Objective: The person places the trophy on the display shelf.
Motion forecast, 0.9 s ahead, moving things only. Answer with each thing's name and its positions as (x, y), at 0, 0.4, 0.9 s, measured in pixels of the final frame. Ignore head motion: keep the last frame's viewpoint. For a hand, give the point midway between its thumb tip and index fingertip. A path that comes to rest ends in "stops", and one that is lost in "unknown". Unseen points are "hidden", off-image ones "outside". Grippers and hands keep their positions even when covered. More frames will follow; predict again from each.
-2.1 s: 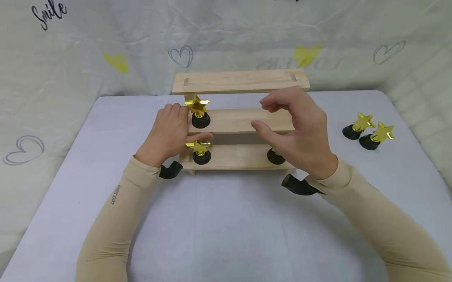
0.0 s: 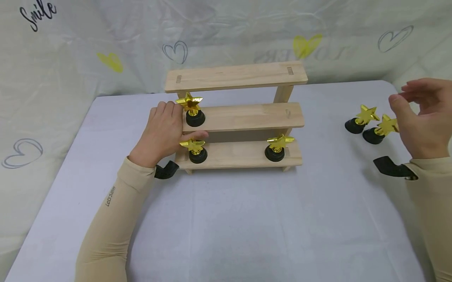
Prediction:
right hand: (409, 85) (414, 91) (401, 105)

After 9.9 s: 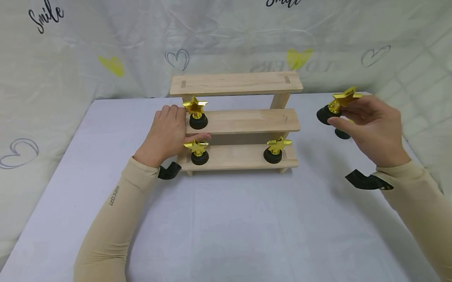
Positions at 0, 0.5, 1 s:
gold star trophy with black base: (336, 106) (313, 106) (294, 106)
right hand: (343, 112) (320, 112) (300, 111)

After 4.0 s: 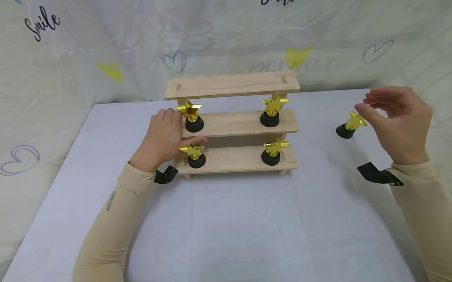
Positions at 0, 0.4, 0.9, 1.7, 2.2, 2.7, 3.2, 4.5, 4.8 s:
right hand: (372, 99) (376, 100) (379, 103) (358, 118) (354, 124) (353, 125) stops

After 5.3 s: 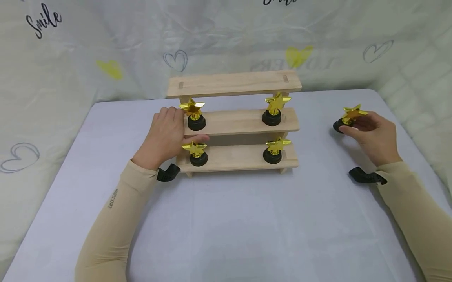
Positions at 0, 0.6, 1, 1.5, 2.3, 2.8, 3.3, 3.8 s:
gold star trophy with black base: (347, 119) (346, 111) (344, 104) (338, 90) (312, 62) (289, 52) (272, 52) (253, 55)
right hand: (352, 123) (350, 117) (349, 110) (343, 96) (318, 67) (294, 60) (275, 59) (258, 63)

